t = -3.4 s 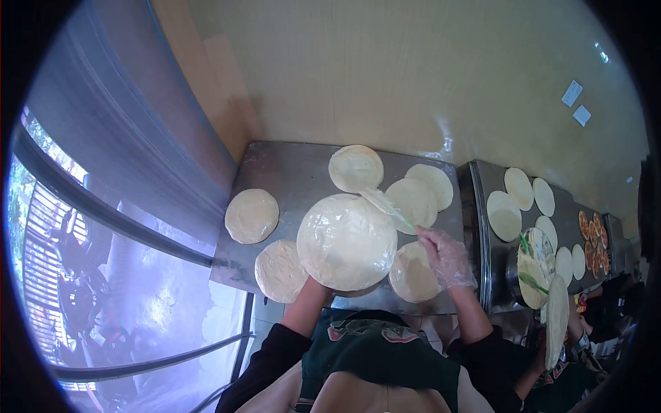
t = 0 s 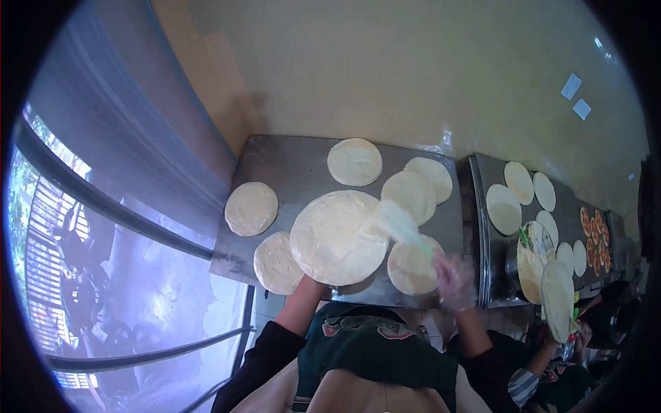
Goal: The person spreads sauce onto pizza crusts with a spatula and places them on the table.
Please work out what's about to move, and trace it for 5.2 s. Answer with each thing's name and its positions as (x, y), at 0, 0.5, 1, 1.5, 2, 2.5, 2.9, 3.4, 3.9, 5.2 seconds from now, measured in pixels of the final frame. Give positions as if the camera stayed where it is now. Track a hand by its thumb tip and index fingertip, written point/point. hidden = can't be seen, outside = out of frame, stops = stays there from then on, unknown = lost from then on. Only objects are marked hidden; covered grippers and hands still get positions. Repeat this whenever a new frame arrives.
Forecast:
sauce-coated round pizza crust: hidden hidden hidden (343, 248) (340, 247) (337, 243) (329, 247) (315, 234) (287, 160) (300, 159)
light green spatula: (407, 231) (415, 214) (365, 195) (349, 198) (379, 208) (409, 203) (395, 218) (400, 215) (405, 203) (515, 261)
right hand: (435, 261)/(435, 249) (435, 249)/(434, 238) (412, 228)/(389, 211) (403, 222)/(388, 205) (416, 228)/(413, 219) (431, 228)/(430, 218) (418, 251)/(418, 240) (423, 238)/(422, 229) (424, 235)/(423, 226) (506, 294)/(511, 285)

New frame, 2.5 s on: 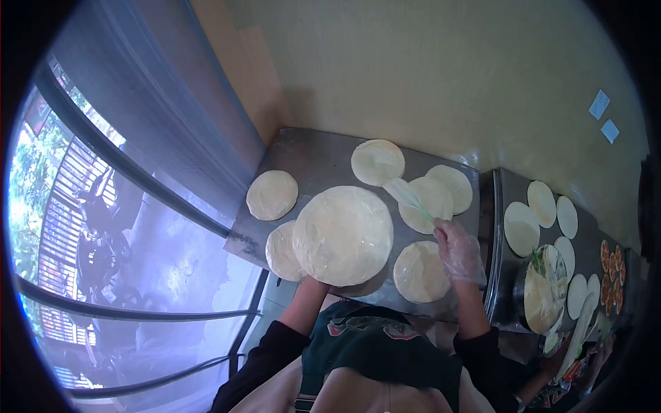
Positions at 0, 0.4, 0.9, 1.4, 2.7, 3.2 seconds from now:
sauce-coated round pizza crust: (343, 235) (336, 239) (326, 225) (311, 152) (323, 153) (323, 153)
light green spatula: (416, 204) (401, 218) (409, 217) (417, 206) (522, 283) (540, 307)
left hand: (326, 226)/(347, 216) (315, 235)/(333, 223) (297, 222)/(312, 208) (293, 165)/(312, 154) (355, 225)/(342, 206) (427, 231)/(425, 219)
right hand: (436, 233)/(436, 223) (421, 254)/(421, 243) (428, 243)/(429, 234) (432, 241)/(432, 232) (507, 317)/(514, 308) (538, 344)/(542, 329)

